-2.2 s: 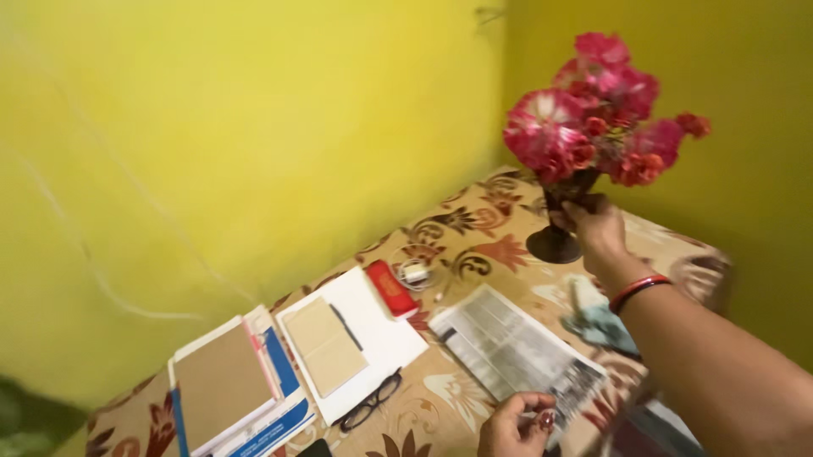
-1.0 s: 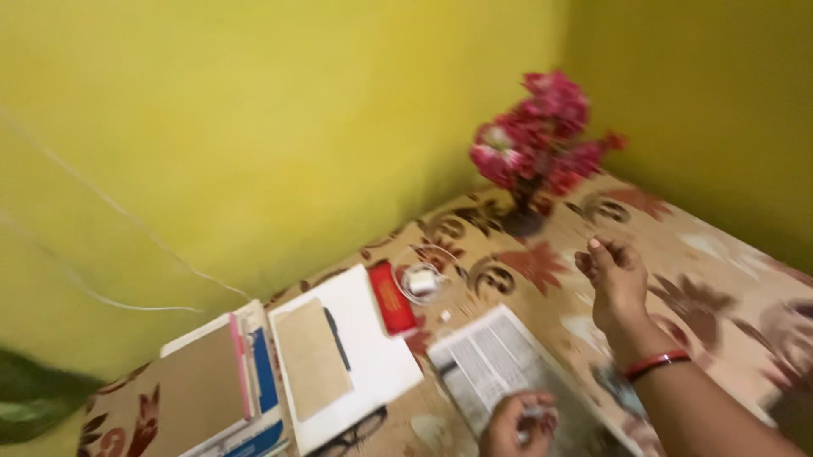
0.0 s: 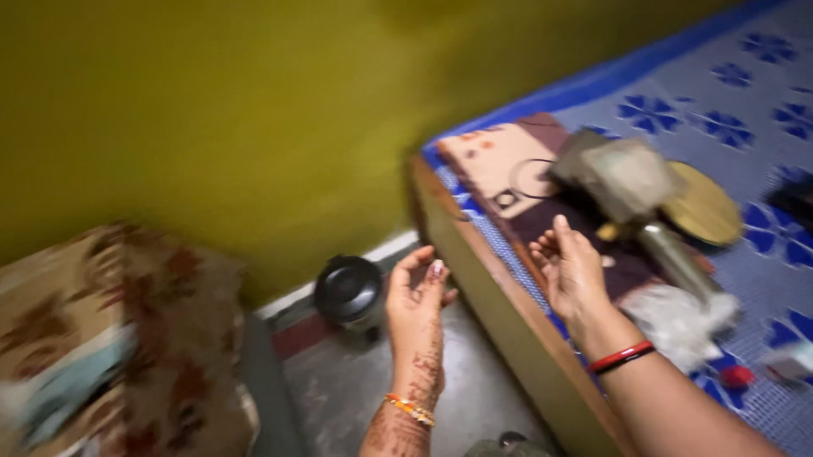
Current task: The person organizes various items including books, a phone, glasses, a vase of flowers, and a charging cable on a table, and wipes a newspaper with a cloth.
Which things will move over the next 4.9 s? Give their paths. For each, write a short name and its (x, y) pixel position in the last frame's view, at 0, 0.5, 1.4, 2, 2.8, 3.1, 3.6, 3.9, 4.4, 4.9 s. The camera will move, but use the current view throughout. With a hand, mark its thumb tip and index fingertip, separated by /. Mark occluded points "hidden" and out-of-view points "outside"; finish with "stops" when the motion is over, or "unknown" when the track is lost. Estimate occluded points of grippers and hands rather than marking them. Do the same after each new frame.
steel flask: (673, 260) (650, 260) (776, 179) (398, 271) hidden outside outside outside outside outside
left hand: (436, 269)/(429, 253) (597, 265)/(590, 249) (655, 233)/(626, 214) (437, 309)/(337, 258) outside outside outside outside outside outside
right hand: (562, 223)/(555, 237) (642, 269)/(663, 254) (760, 180)/outside (404, 249)/(374, 150) unknown

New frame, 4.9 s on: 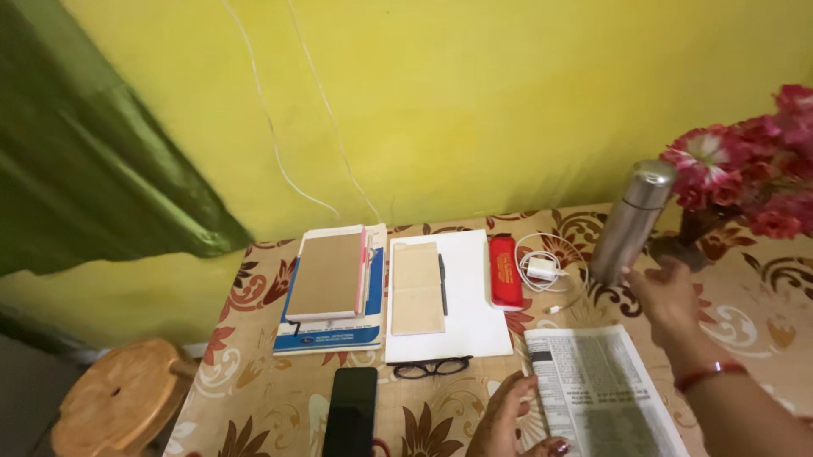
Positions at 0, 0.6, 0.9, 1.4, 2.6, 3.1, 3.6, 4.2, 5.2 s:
left hand: (560, 435)/(530, 375) outside outside outside unknown
right hand: (627, 273)/(662, 261) outside outside unknown

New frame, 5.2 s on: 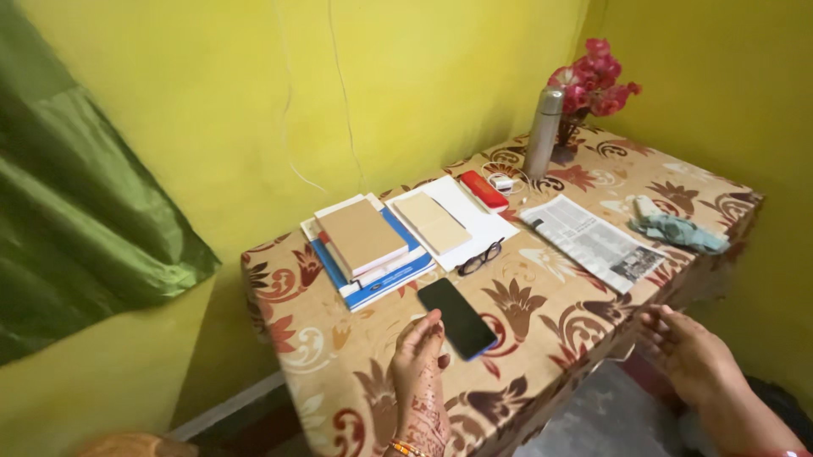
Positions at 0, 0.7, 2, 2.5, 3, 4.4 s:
newspaper: (592, 242) (569, 248) (564, 274) (557, 263) (566, 269) (555, 261)
light blue cloth: (677, 230) (677, 230) (637, 189) (599, 220) (565, 248) (424, 361)
left hand: (438, 330)/(436, 315) (494, 314)/(482, 297) (515, 336)/(499, 316) (510, 326)/(494, 311) (519, 320)/(501, 306) (380, 424)/(361, 408)
right hand: (669, 307)/(655, 309) (617, 273)/(628, 275) (577, 248)/(569, 225) (564, 242)/(561, 229) (540, 265)/(528, 241) (417, 395)/(402, 354)

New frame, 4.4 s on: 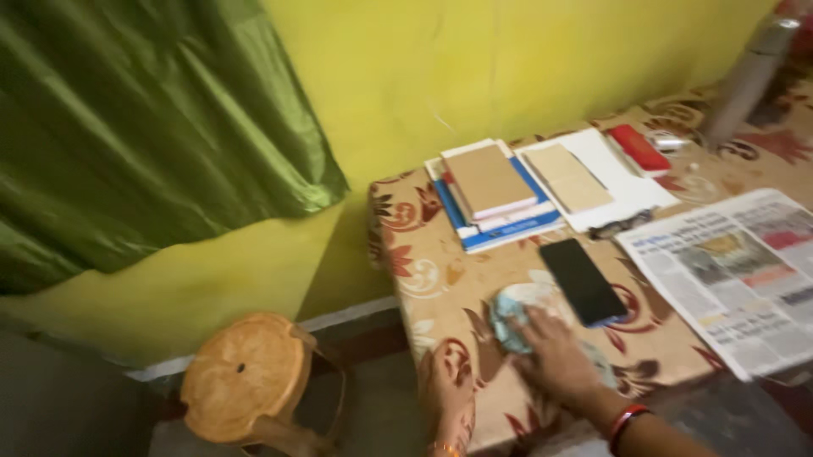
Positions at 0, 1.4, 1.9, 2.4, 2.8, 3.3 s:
light blue cloth: (533, 328) (482, 355) stops
left hand: (465, 366)/(451, 344) (382, 336)/(416, 319) (357, 397)/(405, 378) (375, 404)/(428, 392) (393, 408)/(449, 396) (398, 414)/(455, 399)
right hand: (513, 358)/(510, 311) outside outside outside outside outside

